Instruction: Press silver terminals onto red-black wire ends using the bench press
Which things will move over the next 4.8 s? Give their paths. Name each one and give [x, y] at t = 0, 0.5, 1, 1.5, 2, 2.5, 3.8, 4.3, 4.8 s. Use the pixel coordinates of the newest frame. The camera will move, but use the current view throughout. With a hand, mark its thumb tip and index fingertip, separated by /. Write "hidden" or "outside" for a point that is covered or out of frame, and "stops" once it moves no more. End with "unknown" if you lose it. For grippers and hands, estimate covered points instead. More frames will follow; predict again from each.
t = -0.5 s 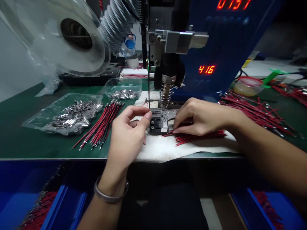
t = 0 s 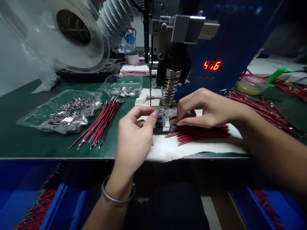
red-black wire pair: [181, 124] [184, 114] [184, 114] [182, 113] [184, 110] [182, 110] [170, 113] stops
right hand: [181, 125]/[180, 126] [177, 117]/[176, 117] [173, 116]/[173, 115] [175, 116]/[172, 118] [176, 114]/[174, 115] [173, 113]/[171, 116] stops

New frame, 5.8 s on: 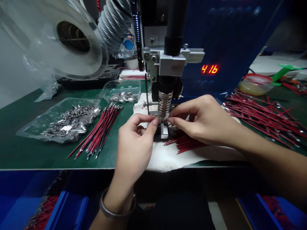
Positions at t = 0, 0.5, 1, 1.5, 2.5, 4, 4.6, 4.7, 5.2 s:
left hand: [160, 119]/[157, 121] [160, 119]/[157, 121] [161, 120]/[157, 122] [159, 120]/[156, 121] [160, 123]/[157, 123] [155, 117]/[153, 128] stops

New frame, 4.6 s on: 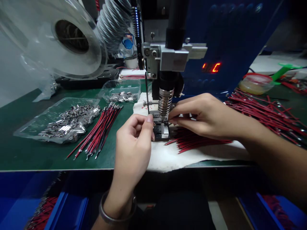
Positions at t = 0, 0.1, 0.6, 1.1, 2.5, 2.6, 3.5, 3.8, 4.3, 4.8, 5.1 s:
red-black wire pair: [171, 121] [171, 121] [172, 121] [171, 121] [173, 122] [173, 122] [173, 121] [173, 121] [173, 119] [177, 120] [185, 128]
small silver terminal: [161, 120] [161, 120] [161, 120] [161, 120] [161, 120] [161, 120] [161, 120] [161, 120] [161, 119] [161, 123] [161, 130]
left hand: [154, 116]/[152, 128] [154, 116]/[151, 128] [154, 116]/[152, 129] [155, 117]/[153, 129] [153, 117]/[150, 130] [152, 117]/[150, 130] [152, 117]/[149, 131] [152, 116]/[149, 130] [150, 117]/[149, 129] [134, 115]/[140, 132] [165, 150]/[173, 155]
right hand: [175, 121]/[171, 126] [175, 122]/[171, 125] [176, 121]/[170, 124] [175, 122]/[169, 123] [175, 116]/[172, 120] [175, 115]/[172, 120] [175, 116]/[173, 120] [176, 117]/[173, 119] [177, 119]/[172, 120] [176, 124]/[173, 124] [179, 134]/[182, 135]

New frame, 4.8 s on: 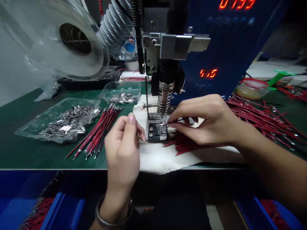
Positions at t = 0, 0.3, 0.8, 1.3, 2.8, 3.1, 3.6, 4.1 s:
red-black wire pair: [175, 123] [182, 131] [175, 144] [111, 154] [88, 139] hidden hidden hidden
small silver terminal: [160, 125] [159, 132] [154, 137] [117, 104] hidden hidden hidden hidden
left hand: [134, 117]/[140, 134] [163, 151]/[171, 157] [191, 154]/[197, 165] [116, 140]/[114, 140] [101, 129]/[93, 133] [101, 122]/[89, 124] [105, 120]/[92, 124] [106, 120]/[92, 126]
right hand: [175, 126]/[171, 127] [177, 136]/[180, 137] [174, 151]/[179, 150] [187, 122]/[184, 124] [182, 141]/[180, 143] stops

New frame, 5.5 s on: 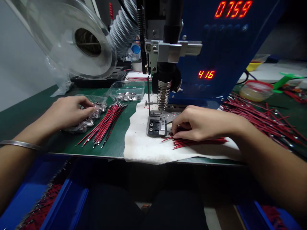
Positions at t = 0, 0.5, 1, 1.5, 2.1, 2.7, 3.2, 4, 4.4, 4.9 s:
red-black wire pair: [175, 136] [176, 131] [172, 122] [172, 118] [171, 118] [169, 118] [172, 120] [166, 119] stops
small silver terminal: hidden hidden hidden hidden [93, 92] [155, 118] [155, 117] [157, 116] stops
left hand: [96, 109]/[90, 109] [97, 110]/[93, 109] [96, 110]/[93, 110] [96, 110]/[93, 110] [95, 96]/[85, 90] [156, 118]/[153, 116] [156, 118]/[153, 117] [157, 116]/[155, 116] [157, 118]/[156, 117] [160, 116]/[157, 118]
right hand: [179, 136]/[177, 138] [180, 131]/[178, 133] [178, 124]/[174, 125] [177, 119]/[169, 120] [170, 120]/[170, 118] [168, 122]/[169, 121] [175, 122]/[183, 125] [167, 121]/[173, 123] [167, 120]/[170, 122] [167, 118]/[172, 121]

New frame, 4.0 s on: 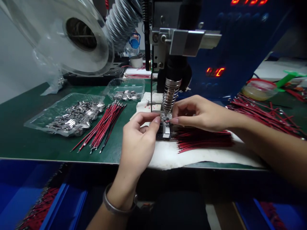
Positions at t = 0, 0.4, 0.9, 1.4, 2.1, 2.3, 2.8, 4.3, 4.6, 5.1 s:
right hand: [173, 123]/[178, 125] [173, 122]/[175, 124] [173, 120]/[178, 123] [172, 122]/[178, 124] [172, 121]/[178, 123] [172, 120]/[178, 123] [174, 120]/[178, 124] [173, 121]/[170, 122] [173, 120]/[173, 122] [172, 121]/[174, 124]

